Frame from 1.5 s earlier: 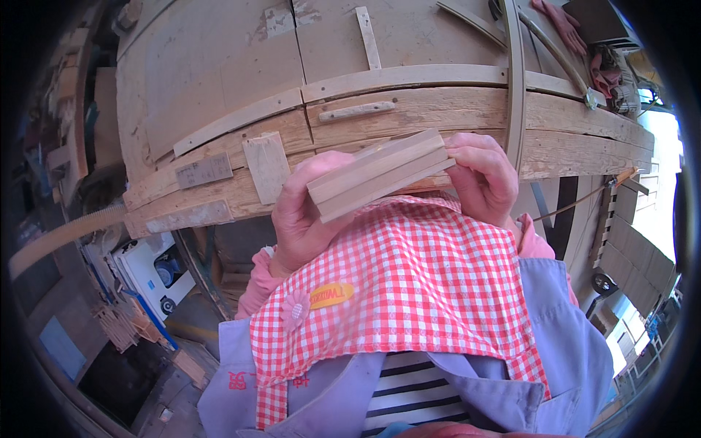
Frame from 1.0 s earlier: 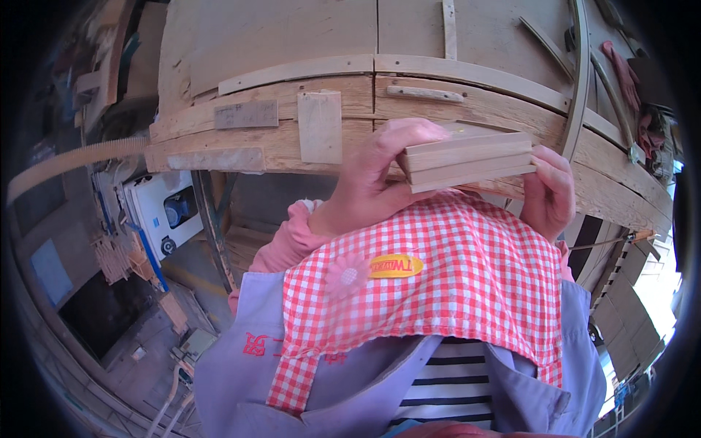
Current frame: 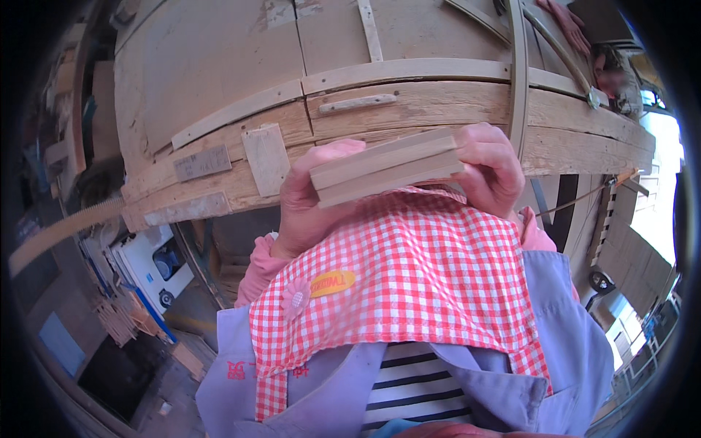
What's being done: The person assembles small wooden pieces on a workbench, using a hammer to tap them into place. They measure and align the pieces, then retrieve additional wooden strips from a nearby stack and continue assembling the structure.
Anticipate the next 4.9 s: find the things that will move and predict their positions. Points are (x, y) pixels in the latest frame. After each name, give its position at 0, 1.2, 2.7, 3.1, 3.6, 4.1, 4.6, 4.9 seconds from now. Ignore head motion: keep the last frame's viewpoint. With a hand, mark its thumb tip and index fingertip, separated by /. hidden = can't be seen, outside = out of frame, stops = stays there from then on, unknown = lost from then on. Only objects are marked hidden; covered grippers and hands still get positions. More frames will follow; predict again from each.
shallow wooden box: (386, 166) (380, 153) (367, 152) (355, 128) outside hidden hidden hidden
short wooden slat: (389, 178) (380, 202) (360, 109) (430, 78) (530, 43) hidden outside (457, 5)
left hand: (362, 204)/(342, 157) (351, 213)/(329, 185) (348, 127)/(335, 106) (335, 118)/(331, 103) (386, 64)/(384, 40) (329, 120)/(325, 108) (323, 114)/(321, 106) (202, 127)/(203, 120)
right hand: (446, 169)/(460, 152) (439, 186)/(450, 175) (408, 133)/(398, 88) (429, 99)/(429, 67) (533, 57)/(537, 41) unknown

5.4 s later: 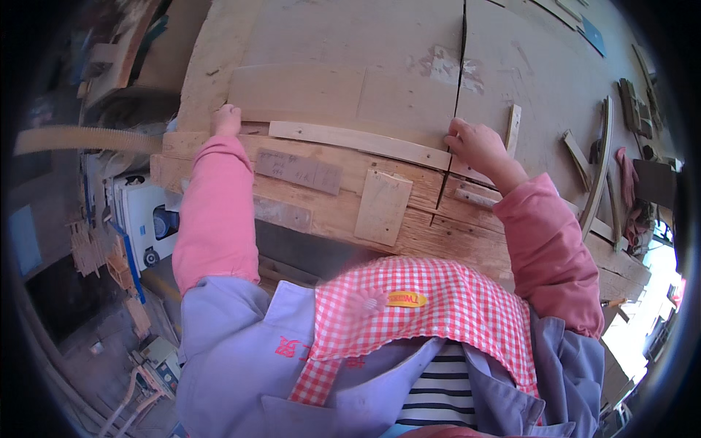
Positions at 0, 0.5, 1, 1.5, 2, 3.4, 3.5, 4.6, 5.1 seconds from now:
long thin wooden strip: (345, 124) (380, 131) (385, 130) (387, 121) (375, 130) (390, 118) stops
sliding wooden saw table: (459, 72) (459, 72) (459, 72) (459, 72) (459, 72) (467, 62) stops
left hand: (234, 109)/(232, 108) (268, 98)/(267, 108) (273, 99)/(267, 108) (272, 90)/(265, 99) (273, 88)/(263, 94) (385, 120)/(387, 108) (395, 122)/(395, 110) (409, 117)/(409, 111) (410, 115)/(407, 108)
right hand: (450, 140)/(454, 138) (490, 152)/(491, 155) (439, 179)/(453, 150) (465, 157)/(480, 143) (469, 167)/(484, 145) (483, 151)/(486, 141) (484, 151)/(486, 141) (487, 146)/(484, 140) (488, 145)/(484, 140)

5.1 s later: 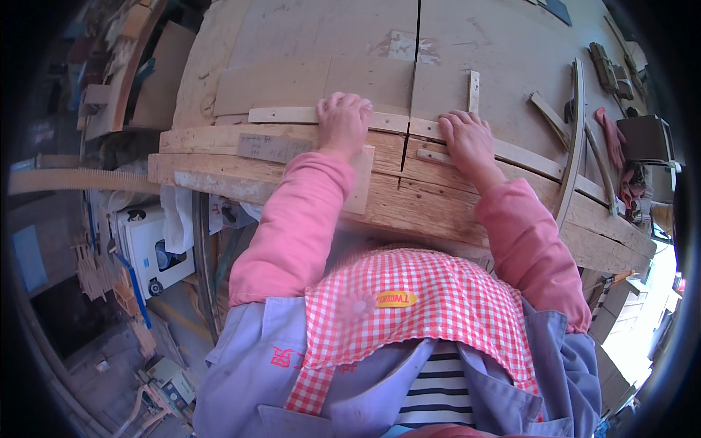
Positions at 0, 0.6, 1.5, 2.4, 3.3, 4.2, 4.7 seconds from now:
long thin wooden strip: (350, 108) (348, 107) (346, 112) (361, 119) (367, 115) (371, 112) (366, 107)
short cut wooden slat: (440, 118) (441, 117) (504, 116) stops
left hand: (368, 108)/(367, 104) (368, 108)/(367, 107) (384, 113)/(380, 113) (294, 106)/(290, 113) (290, 102)/(287, 112) (361, 108)/(359, 105) (359, 104)/(356, 102)
right hand: (447, 121)/(445, 120) (446, 123)/(444, 121) (511, 108)/(509, 105) (426, 143)/(434, 126) (420, 134)/(435, 115) (424, 128)/(438, 121) (424, 126)/(437, 121)

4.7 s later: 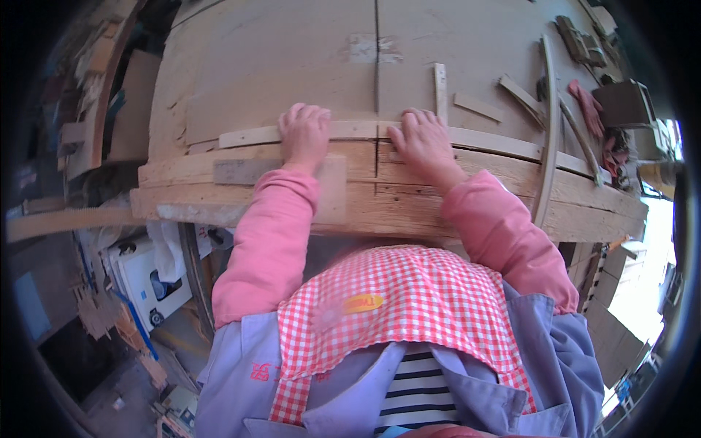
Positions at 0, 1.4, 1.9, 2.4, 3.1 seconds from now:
long thin wooden strip: (334, 118) (323, 121) (359, 125) stops
short cut wooden slat: (407, 118) (446, 92) (498, 103) stops
left hand: (327, 116)/(324, 114) (329, 121)/(325, 122) (315, 101)/(317, 104) (319, 118)/(319, 117) (326, 118)/(322, 118)
right hand: (394, 130)/(408, 122) (431, 93)/(447, 100) (409, 125)/(407, 122) (418, 132)/(421, 120) (417, 128)/(419, 121)

